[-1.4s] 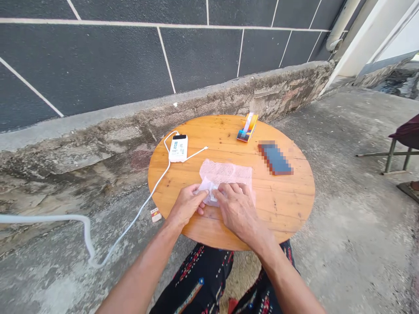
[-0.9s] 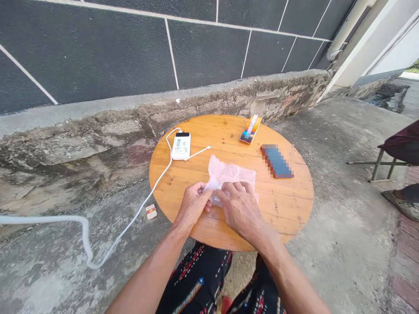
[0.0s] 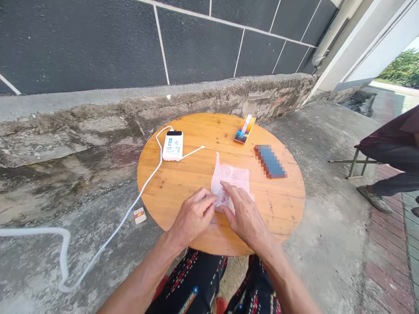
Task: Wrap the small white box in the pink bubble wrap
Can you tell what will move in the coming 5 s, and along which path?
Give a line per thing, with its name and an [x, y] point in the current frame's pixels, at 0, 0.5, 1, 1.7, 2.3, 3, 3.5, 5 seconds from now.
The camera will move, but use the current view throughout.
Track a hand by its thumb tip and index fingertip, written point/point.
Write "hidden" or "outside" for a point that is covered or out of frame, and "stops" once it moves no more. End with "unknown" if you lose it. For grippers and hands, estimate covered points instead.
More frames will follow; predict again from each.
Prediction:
pink bubble wrap sheet: [230, 183] [229, 182] [233, 191] [233, 189] [232, 189] [231, 185] [230, 187] [229, 183]
small white box: [220, 200] [222, 200] [224, 200] [229, 201] [228, 199] [228, 198] [227, 198] [226, 203]
left hand: [212, 204]/[221, 202] [216, 206]/[225, 206] [218, 204]/[224, 209] [217, 205]/[231, 209] [220, 207]/[225, 214] [219, 207]/[225, 214] [219, 207]/[225, 215] [216, 203]/[231, 193]
right hand: [227, 205]/[221, 184] [227, 205]/[220, 184] [259, 206]/[256, 199] [249, 211]/[251, 216] [247, 213]/[250, 220] [239, 201]/[241, 208] [239, 199]/[246, 208] [229, 207]/[229, 196]

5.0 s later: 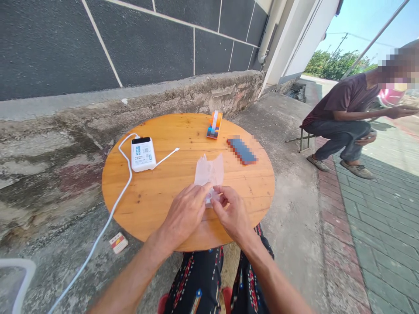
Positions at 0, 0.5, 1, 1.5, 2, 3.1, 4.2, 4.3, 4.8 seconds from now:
left hand: [202, 199]/[214, 186] [199, 202]/[208, 200] [201, 201]/[210, 205] [201, 203]/[210, 205] [207, 196]/[206, 200] stops
right hand: [214, 199]/[212, 190] [221, 199]/[215, 185] [217, 198]/[214, 184] [213, 200]/[209, 182] [212, 202]/[210, 182] [222, 189]/[214, 182] [217, 165]/[210, 169] [214, 165]/[208, 170] [210, 171]/[201, 174]

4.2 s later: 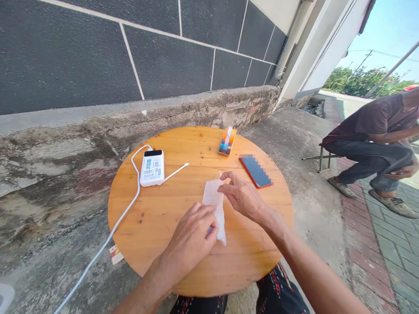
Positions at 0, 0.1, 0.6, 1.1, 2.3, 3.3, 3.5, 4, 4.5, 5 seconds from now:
pink bubble wrap sheet: [214, 208] [214, 207] [214, 209] [214, 210] [215, 210] [214, 217] [213, 219] [212, 225] [212, 226] [213, 222]
small white box: hidden hidden hidden hidden [214, 231] [213, 236] [212, 236] [211, 246] [211, 245] [213, 236]
left hand: [212, 224]/[213, 232] [212, 225]/[213, 232] [211, 225]/[214, 233] [212, 224]/[212, 232] [212, 226]/[213, 234] [214, 220]/[214, 229] [215, 237]/[214, 235] [205, 256]/[217, 254] [209, 251]/[217, 252] [216, 231]/[214, 232]
right hand: [228, 190]/[219, 193] [225, 190]/[217, 193] [219, 194]/[209, 196] [220, 201]/[212, 201] [224, 239]/[214, 225] [220, 238]/[215, 225] [220, 241]/[214, 231] [221, 251]/[216, 229] [214, 246]/[211, 232] [212, 240]/[208, 228]

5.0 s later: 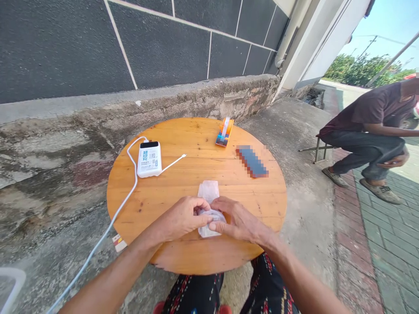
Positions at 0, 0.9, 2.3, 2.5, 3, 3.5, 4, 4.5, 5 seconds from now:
pink bubble wrap sheet: [209, 209] [209, 208] [206, 202] [206, 201] [205, 205] [206, 204] [207, 200] [208, 200] [207, 204]
small white box: [210, 222] [209, 219] [207, 208] [206, 205] [207, 212] [208, 210] [208, 202] [208, 203] [206, 207]
left hand: [213, 217]/[211, 218] [201, 197]/[204, 206] [195, 197]/[192, 201] [193, 194]/[192, 198] [198, 200]/[204, 201] [205, 204]/[206, 207] [200, 191]/[197, 204] [204, 200]/[207, 195] [203, 205]/[207, 200]
right hand: [209, 225]/[206, 215] [213, 230]/[210, 209] [208, 213]/[207, 203] [208, 205]/[207, 199] [209, 218]/[206, 200] [209, 214]/[211, 200] [207, 199]/[206, 193] [204, 215]/[207, 201] [216, 188]/[210, 190]

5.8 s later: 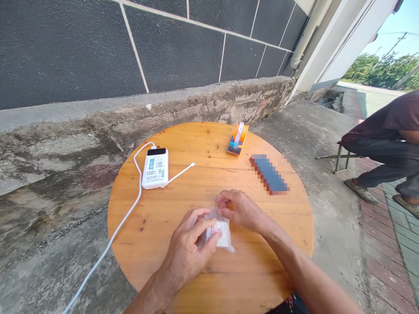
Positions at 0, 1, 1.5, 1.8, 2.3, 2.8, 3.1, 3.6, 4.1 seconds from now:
left hand: [214, 231]/[218, 224] [214, 230]/[219, 222] [214, 229]/[219, 221] [214, 228]/[218, 222] [214, 229]/[218, 223] [214, 229]/[218, 222] [214, 228]/[218, 223] [214, 229]/[217, 220] [213, 228]/[217, 213]
right hand: [221, 210]/[218, 208] [217, 210]/[215, 205] [228, 193]/[221, 194] [222, 197]/[219, 201] [216, 196]/[212, 193] [221, 201]/[215, 198] [223, 204]/[215, 202] [222, 217]/[214, 216] [227, 236]/[211, 229]

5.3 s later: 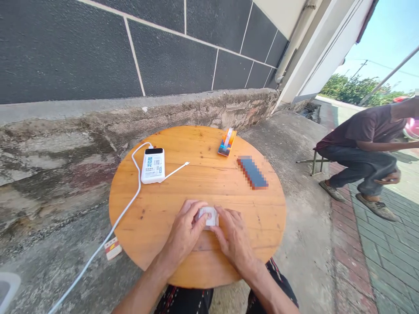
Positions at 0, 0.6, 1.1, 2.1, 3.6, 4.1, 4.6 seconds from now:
left hand: [204, 214]/[209, 205] [197, 235]/[201, 197] [203, 225]/[204, 196] [194, 233]/[201, 199] [200, 231]/[204, 201] stops
right hand: [215, 225]/[213, 209] [215, 238]/[223, 197] [216, 225]/[215, 202] [218, 234]/[227, 209] [214, 233]/[223, 203] stops

